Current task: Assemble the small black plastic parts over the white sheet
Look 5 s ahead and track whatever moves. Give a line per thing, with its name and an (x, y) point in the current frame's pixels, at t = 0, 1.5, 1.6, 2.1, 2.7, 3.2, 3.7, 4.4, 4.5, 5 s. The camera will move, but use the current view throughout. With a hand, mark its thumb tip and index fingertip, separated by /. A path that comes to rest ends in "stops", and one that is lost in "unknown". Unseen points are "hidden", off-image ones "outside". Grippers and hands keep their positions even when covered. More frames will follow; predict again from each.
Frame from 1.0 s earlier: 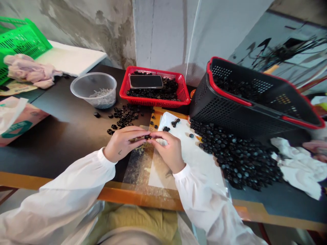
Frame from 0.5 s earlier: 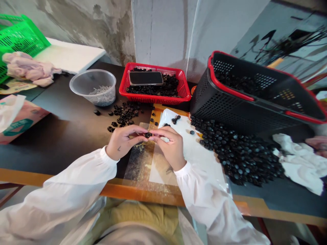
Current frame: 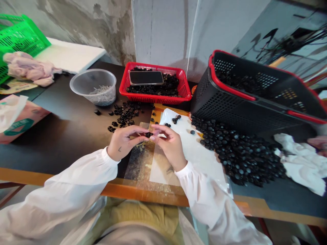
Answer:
small black plastic cap: hidden hidden hidden hidden (172, 131) (162, 131) (163, 133) (164, 136) stops
left hand: (148, 137)/(148, 132) (155, 151)/(159, 149) (161, 156)/(167, 153) (168, 146)/(168, 148) (153, 125)/(158, 123) (161, 135)/(161, 128) (161, 136)/(156, 123) (160, 133)/(159, 119) (154, 126)/(152, 120) (134, 116)/(133, 113)
right hand: (150, 137)/(151, 126) (200, 126)/(195, 118) (196, 127)/(191, 117) (171, 129)/(168, 123) (171, 134)/(170, 130) (163, 134)/(162, 131) (164, 135)/(161, 131) (164, 137)/(163, 134) (164, 136)/(164, 133) (167, 132)/(164, 133)

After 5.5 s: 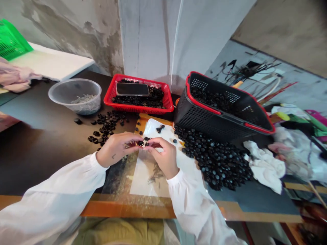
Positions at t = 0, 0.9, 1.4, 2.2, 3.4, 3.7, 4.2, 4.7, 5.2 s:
black plastic ring housing: (141, 143) (141, 149) (141, 149) (142, 150) hidden hidden hidden hidden hidden
small black plastic cap: hidden hidden hidden hidden hidden hidden (160, 130) (154, 134) (147, 141)
left hand: (141, 147)/(144, 141) (145, 154)/(140, 147) (144, 154)/(142, 145) (143, 152)/(148, 146) (155, 165)/(153, 165) (149, 157)/(147, 159) (145, 153)/(143, 153) (145, 145)/(145, 144) (143, 143)/(144, 143)
right hand: (144, 147)/(147, 144) (141, 150)/(142, 148) (142, 152)/(141, 141) (141, 151)/(140, 143) (172, 142)/(169, 140) (168, 133)/(165, 126) (163, 131)/(161, 128) (154, 135)/(152, 131) (146, 144)/(146, 139)

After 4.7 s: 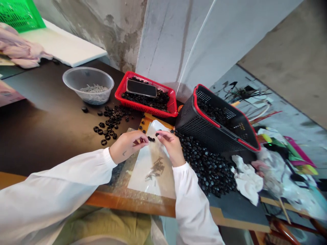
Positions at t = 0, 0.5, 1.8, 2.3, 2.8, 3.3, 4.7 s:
small black plastic cap: (157, 134) (150, 140) (140, 148) (142, 145) (141, 145) (139, 148) (140, 152)
black plastic ring housing: hidden hidden (108, 143) (136, 143) (138, 144) (138, 148) (139, 152)
left hand: (148, 143)/(148, 143) (146, 141)/(147, 141) (112, 144)/(107, 140) (138, 145)/(141, 141) (139, 147)/(137, 142) (140, 151)/(136, 146) (137, 154)/(142, 148)
right hand: (158, 135)/(156, 132) (149, 142)/(149, 138) (140, 151)/(140, 145) (141, 147)/(142, 143) (141, 148)/(141, 144) (141, 148)/(141, 146) (138, 154)/(138, 144)

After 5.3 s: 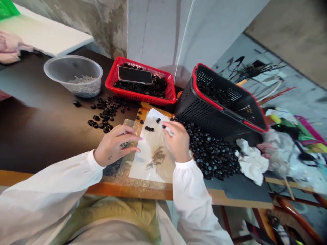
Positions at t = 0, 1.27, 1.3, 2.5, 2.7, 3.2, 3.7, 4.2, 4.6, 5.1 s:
small black plastic cap: hidden (163, 126) (163, 127) (152, 130) (151, 130) (150, 131) (147, 131) (149, 135) (156, 131) (149, 135)
left hand: (140, 149)/(142, 139) (140, 145)/(140, 145) (141, 147)/(140, 147) (147, 131)/(148, 129) (148, 132)/(147, 130) (148, 133)/(144, 127) (147, 133)/(142, 126) (147, 135)/(145, 129) (107, 130)/(103, 122) (114, 128)/(115, 121)
right hand: (165, 129)/(161, 122) (161, 127)/(161, 126) (160, 127)/(161, 125) (152, 132)/(151, 126) (154, 131)/(155, 129) (151, 133)/(149, 128) (150, 134)/(146, 130) (147, 138)/(146, 132) (157, 133)/(157, 131) (148, 137)/(150, 133)

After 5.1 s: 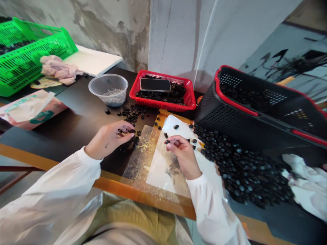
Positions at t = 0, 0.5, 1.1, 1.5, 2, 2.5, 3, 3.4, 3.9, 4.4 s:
black plastic ring housing: (131, 131) (164, 136) (164, 138) (164, 139) (165, 141) (164, 139) (165, 140) (165, 142) (165, 143) (165, 145)
left hand: (135, 134)/(136, 127) (165, 137)/(166, 131) (164, 140)/(163, 135) (165, 141)/(165, 136) (165, 142)/(164, 138) (164, 142)/(164, 135) (165, 143)/(164, 137) (165, 144)/(165, 138) stops

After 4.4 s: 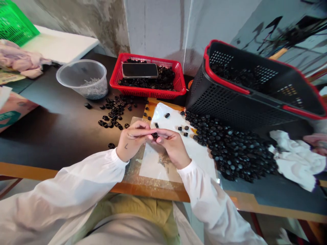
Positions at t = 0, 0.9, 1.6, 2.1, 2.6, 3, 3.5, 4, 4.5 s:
right hand: (154, 138)/(153, 130) (154, 139)/(154, 133) (152, 140)/(153, 133) (153, 141)/(155, 134) (155, 143)/(153, 137) (159, 142)/(155, 136) (153, 140)/(152, 132) stops

